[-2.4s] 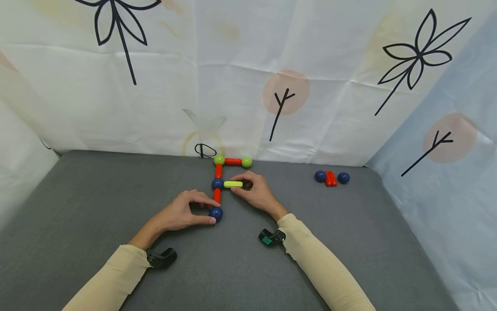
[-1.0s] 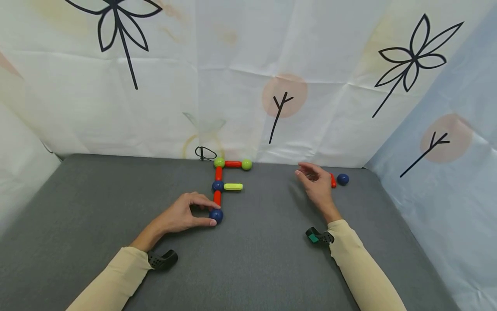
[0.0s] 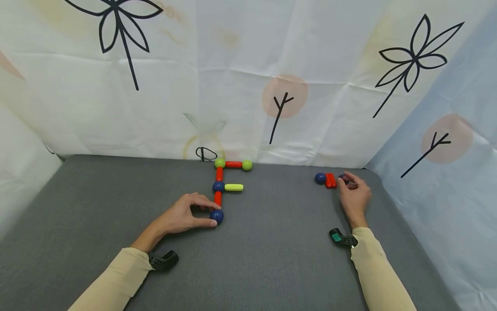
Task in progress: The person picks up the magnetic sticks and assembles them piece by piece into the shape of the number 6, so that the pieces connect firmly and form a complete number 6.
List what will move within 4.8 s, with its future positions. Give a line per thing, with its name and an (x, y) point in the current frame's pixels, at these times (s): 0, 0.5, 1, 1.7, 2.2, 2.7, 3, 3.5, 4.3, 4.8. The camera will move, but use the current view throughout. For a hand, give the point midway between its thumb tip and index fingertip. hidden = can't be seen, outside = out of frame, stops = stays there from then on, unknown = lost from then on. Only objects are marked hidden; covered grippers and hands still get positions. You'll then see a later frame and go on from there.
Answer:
red magnetic stick: (333, 181) (333, 180) (334, 180) (330, 171) (299, 176) (273, 185) (255, 193) (239, 209) (234, 214) (234, 216)
right hand: (343, 176) (337, 180) (335, 181) (333, 172) (301, 177) (273, 187) (256, 196) (239, 209) (235, 215) (234, 217)

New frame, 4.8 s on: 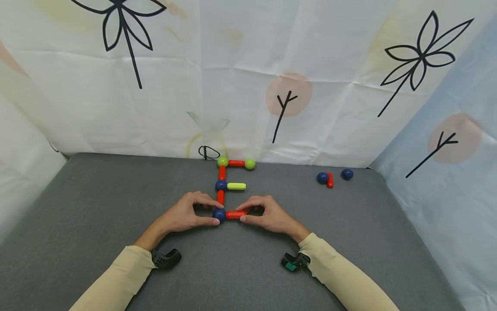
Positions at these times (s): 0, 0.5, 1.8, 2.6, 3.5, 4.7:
left hand: (220, 217) (220, 216) (222, 183) stops
right hand: (237, 216) (237, 215) (237, 216) (237, 216) (295, 171) (321, 174)

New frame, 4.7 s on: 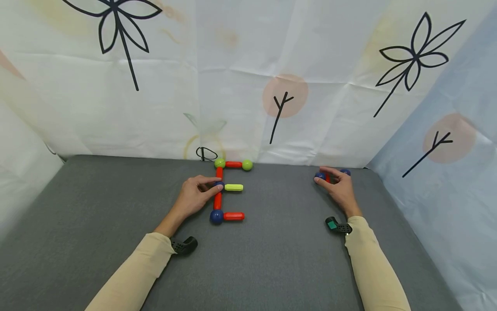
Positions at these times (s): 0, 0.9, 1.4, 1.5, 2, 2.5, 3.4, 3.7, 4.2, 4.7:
dark blue ball: (320, 177) (321, 175) (312, 172) (308, 172) (292, 175) (266, 179) (251, 187) stops
right hand: (318, 174) (319, 173) (309, 170) (306, 169) (289, 174) (263, 178) (247, 187) stops

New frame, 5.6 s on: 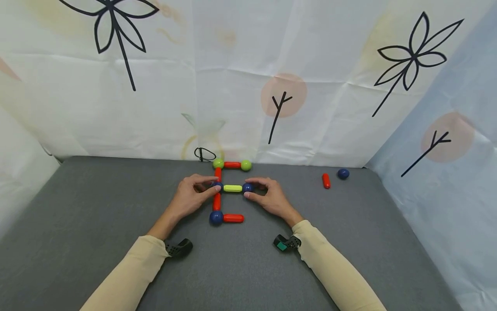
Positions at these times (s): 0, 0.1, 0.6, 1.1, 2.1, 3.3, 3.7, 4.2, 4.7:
left hand: (217, 185) (216, 187) (218, 208) (221, 217) stops
right hand: (244, 189) (243, 190) (243, 189) (244, 189) (244, 189) (283, 165) (312, 165) (322, 175) (320, 178)

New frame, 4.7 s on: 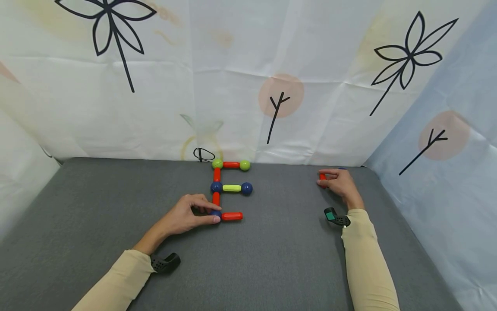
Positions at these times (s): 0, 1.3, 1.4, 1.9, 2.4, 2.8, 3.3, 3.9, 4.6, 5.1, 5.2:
red magnetic stick: (323, 179) (276, 183) (271, 185) (253, 198) (251, 198) (251, 198) (249, 200) stops
right hand: (318, 177) (272, 180) (267, 183) (248, 195) (247, 195) (246, 196) (243, 197) (244, 197) (244, 200) stops

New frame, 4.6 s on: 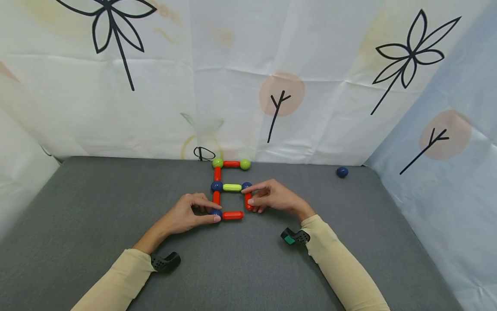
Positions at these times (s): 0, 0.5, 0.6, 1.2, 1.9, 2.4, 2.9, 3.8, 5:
right hand: (245, 199) (243, 200) (243, 201) (245, 200) (247, 199) (271, 178) (301, 165) (338, 166) (334, 170)

